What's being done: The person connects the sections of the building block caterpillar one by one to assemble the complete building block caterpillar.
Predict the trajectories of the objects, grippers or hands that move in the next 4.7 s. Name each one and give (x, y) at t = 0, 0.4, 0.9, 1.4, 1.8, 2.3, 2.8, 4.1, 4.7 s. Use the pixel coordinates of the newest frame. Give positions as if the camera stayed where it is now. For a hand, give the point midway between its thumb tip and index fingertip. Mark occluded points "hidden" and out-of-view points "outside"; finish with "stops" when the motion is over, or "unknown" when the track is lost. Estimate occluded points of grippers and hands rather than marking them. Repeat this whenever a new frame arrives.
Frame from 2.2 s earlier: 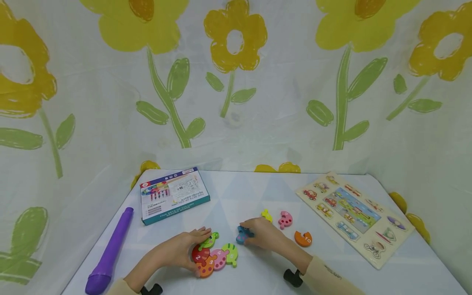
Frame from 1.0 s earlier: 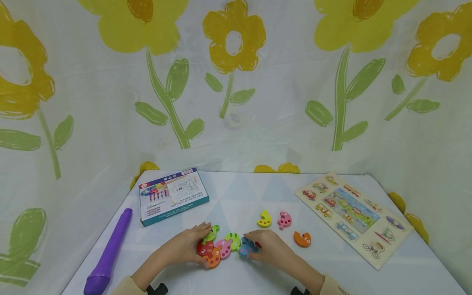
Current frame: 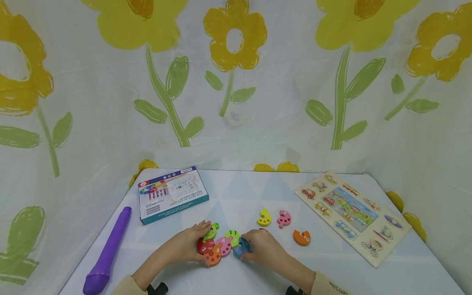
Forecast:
right hand: (240, 251) (241, 251) (241, 252) (240, 251) (240, 249) (249, 243) (256, 236) (260, 220) (261, 220)

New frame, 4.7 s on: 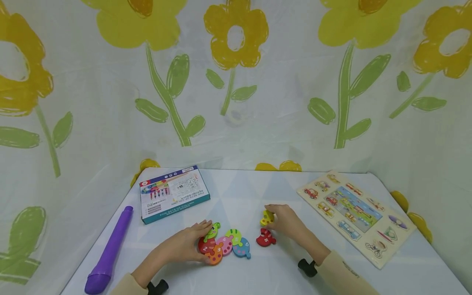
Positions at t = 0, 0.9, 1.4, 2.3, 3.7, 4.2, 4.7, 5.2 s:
yellow dotted caterpillar block: (267, 218) (262, 235) (258, 249) (252, 256) stops
right hand: (263, 220) (258, 236) (253, 251) (249, 260) (253, 262) (250, 261) (249, 262) (253, 253)

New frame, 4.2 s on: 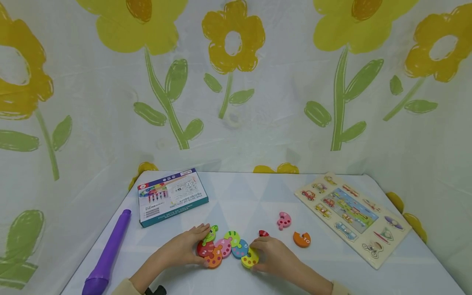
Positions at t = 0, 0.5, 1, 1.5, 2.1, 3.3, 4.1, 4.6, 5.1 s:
red striped caterpillar block: (263, 234) (263, 234) (263, 234) (263, 234) (264, 238) (263, 239) (259, 248) stops
right hand: (249, 262) (248, 264) (251, 255) (260, 244) (259, 243) (260, 242) (257, 250) stops

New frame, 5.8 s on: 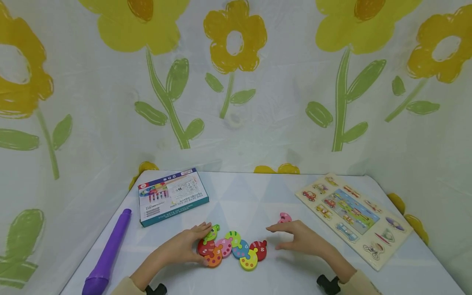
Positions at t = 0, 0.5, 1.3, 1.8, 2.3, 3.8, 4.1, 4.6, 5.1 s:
pink dotted caterpillar block: (285, 219) (284, 221) (285, 221) (285, 220) (279, 225) (267, 241) stops
right hand: (269, 241) (282, 227) (282, 223) (281, 223) (276, 229) (264, 246) (264, 246) (263, 247) (272, 242)

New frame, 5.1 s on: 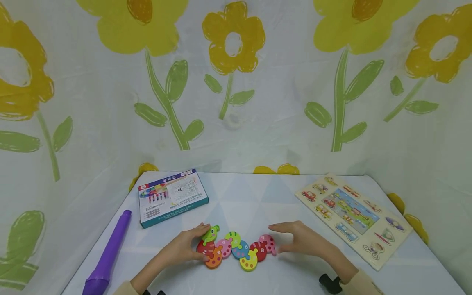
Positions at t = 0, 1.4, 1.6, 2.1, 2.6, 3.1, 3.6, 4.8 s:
orange caterpillar tail block: hidden (302, 241) (300, 240) (295, 238) (295, 237) (291, 243) (284, 253) (276, 254)
right hand: (272, 242) (309, 253) (306, 251) (296, 241) (293, 240) (290, 245) (282, 256) (275, 258)

